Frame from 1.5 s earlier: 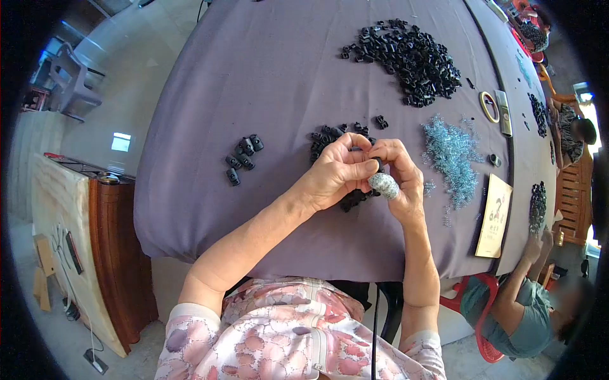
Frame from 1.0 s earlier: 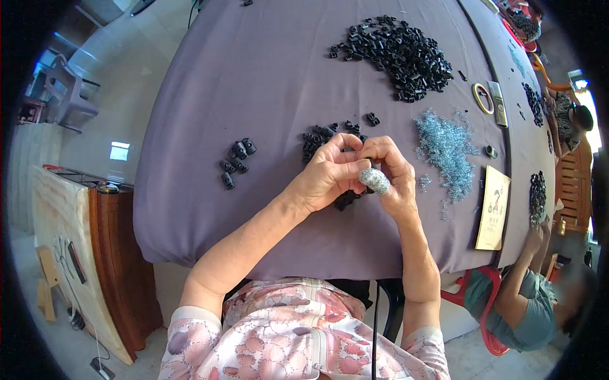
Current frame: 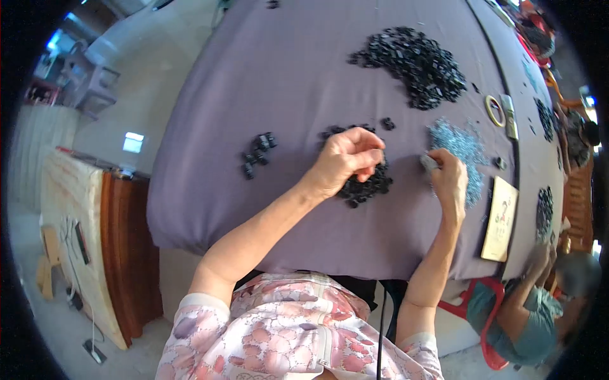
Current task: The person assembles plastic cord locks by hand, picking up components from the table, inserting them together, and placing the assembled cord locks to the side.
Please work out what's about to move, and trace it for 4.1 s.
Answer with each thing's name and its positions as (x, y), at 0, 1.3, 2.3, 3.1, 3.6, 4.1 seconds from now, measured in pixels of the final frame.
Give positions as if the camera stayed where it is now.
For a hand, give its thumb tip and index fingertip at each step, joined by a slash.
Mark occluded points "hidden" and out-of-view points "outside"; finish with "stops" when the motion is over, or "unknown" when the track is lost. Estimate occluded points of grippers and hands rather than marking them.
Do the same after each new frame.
black cord lock plunger: hidden hidden hidden hidden (378, 64) (376, 84)
left hand: (379, 153)/(380, 147) (326, 132)/(330, 119) (414, 113)/(414, 104) (376, 104)/(376, 102) (374, 69)/(376, 61) (377, 88)/(375, 81)
right hand: (429, 159)/(431, 154) (415, 151)/(419, 142) (414, 153)/(417, 145) (413, 151)/(416, 140) stops

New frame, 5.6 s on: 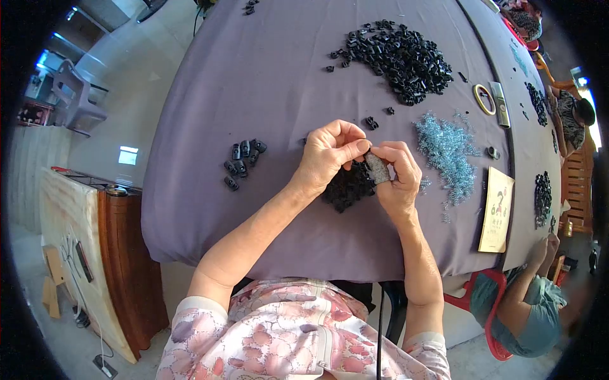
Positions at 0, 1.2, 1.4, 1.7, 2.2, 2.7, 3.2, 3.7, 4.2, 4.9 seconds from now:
black cord lock plunger: (367, 148) (314, 103) (322, 107) (334, 115) (355, 127) (360, 134) (358, 139) (359, 140) (360, 144) (362, 154)
black cord lock body: hidden hidden hidden hidden (372, 134) (367, 137) (363, 141) (362, 143) (362, 147) (363, 158)
left hand: (367, 141)/(363, 137) (304, 99)/(308, 97) (315, 104)/(316, 102) (326, 110)/(330, 109) (348, 125)/(353, 120) (355, 133)/(359, 130) (357, 137)/(360, 135) (356, 140)/(358, 137) (358, 144)/(358, 143) (359, 152)/(360, 154)
right hand: (379, 163)/(376, 150) (387, 143)/(391, 135) (379, 128)/(385, 119) (376, 131)/(383, 129) (374, 139)/(375, 133) (370, 143)/(370, 134) (366, 142)/(367, 141) (364, 144)/(366, 143) (364, 149)/(369, 147) (367, 157)/(377, 159)

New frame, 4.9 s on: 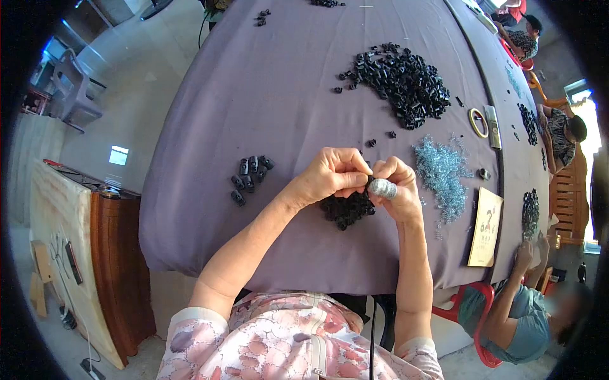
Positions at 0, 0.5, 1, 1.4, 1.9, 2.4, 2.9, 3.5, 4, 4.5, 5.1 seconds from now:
black cord lock body: (370, 181) (369, 186) hidden hidden hidden hidden hidden (375, 166) (371, 169) stops
left hand: (368, 176)/(368, 177) (366, 184)/(366, 182) (367, 179)/(365, 180) (367, 171)/(366, 173) (365, 178)/(363, 180) (366, 172)/(364, 174) (365, 170)/(363, 159) (363, 154)/(361, 156) (368, 161)/(365, 161) stops
right hand: (374, 181)/(383, 182) (372, 188)/(381, 187) (367, 183)/(376, 184) (366, 178)/(376, 180) (365, 184)/(374, 186) (360, 182)/(371, 177) (349, 190)/(353, 162) (359, 177)/(375, 159) (355, 176)/(371, 161) (352, 179)/(367, 164) (359, 175)/(372, 163)

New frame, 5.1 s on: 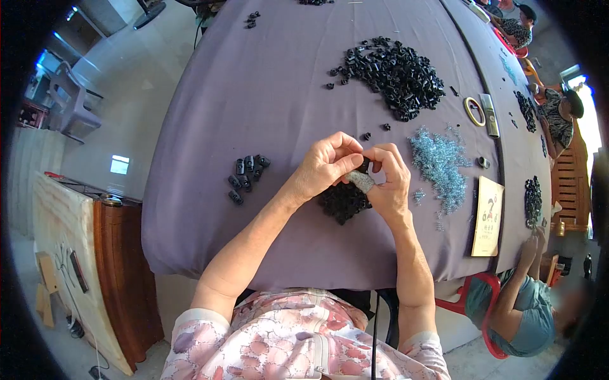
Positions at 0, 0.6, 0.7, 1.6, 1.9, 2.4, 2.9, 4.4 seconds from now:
black cord lock body: (364, 164) (373, 159) (371, 159) (361, 169) (361, 169) (328, 142) stops
left hand: (362, 154)/(362, 153) (359, 151)/(359, 151) (360, 151)/(360, 151) (362, 163)/(363, 156) (360, 158)/(361, 147) (329, 129)/(327, 126) stops
right hand: (353, 168)/(365, 156) (361, 165)/(375, 151) (360, 165)/(373, 152) (354, 173)/(364, 159) (350, 174)/(363, 151) (373, 144)/(384, 126) (421, 152)/(418, 136) (422, 156)/(418, 140)

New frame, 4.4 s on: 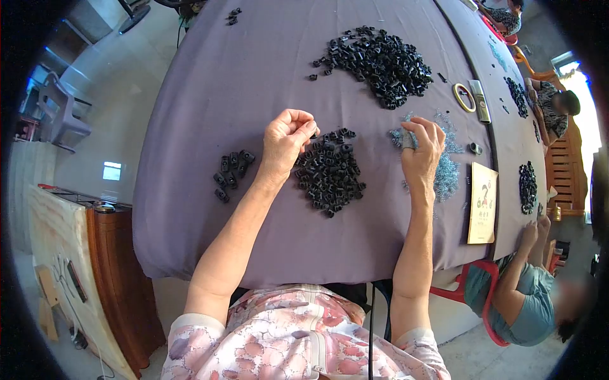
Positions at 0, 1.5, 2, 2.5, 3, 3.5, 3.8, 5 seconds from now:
left hand: (314, 122)/(312, 120) (308, 118)/(313, 121) (313, 122)/(318, 122) (342, 143)/(347, 133) (338, 143)/(341, 139) (327, 136)/(328, 135) (327, 144)/(326, 138) (282, 133)/(294, 117)
right hand: (411, 143)/(406, 127) (400, 145)/(390, 128) (383, 144)/(373, 122) (378, 155)/(365, 135) (364, 150)/(364, 141) (385, 145)/(378, 130) (357, 158)/(348, 144) (377, 149)/(371, 133)

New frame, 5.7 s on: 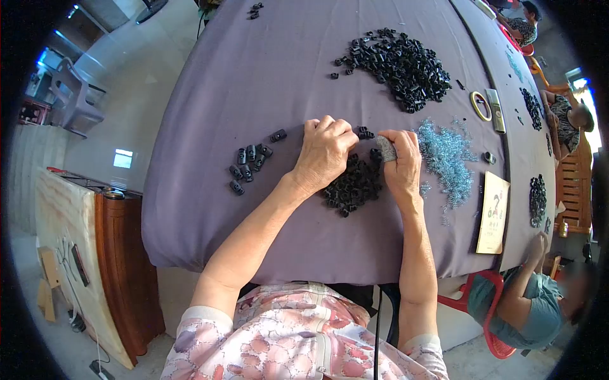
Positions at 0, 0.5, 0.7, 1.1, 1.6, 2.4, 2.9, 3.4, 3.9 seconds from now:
small bluish spring: hidden hidden hidden hidden hidden hidden (377, 137) (374, 142) (364, 141)
left hand: (347, 144)/(354, 142) (349, 143)/(357, 129) (353, 142)/(357, 127) (357, 148)/(360, 140) (360, 154)/(363, 148) (358, 156)/(363, 151) (355, 141)/(358, 134) (357, 138)/(362, 129) (358, 133)/(357, 130)
right hand: (389, 148)/(384, 134) (388, 155)/(377, 133) (391, 157)/(381, 131) (402, 148)/(399, 131) (389, 154)/(382, 137) (382, 153)/(374, 137) (387, 148)/(381, 132) (383, 153)/(382, 140) (380, 160)/(374, 143)

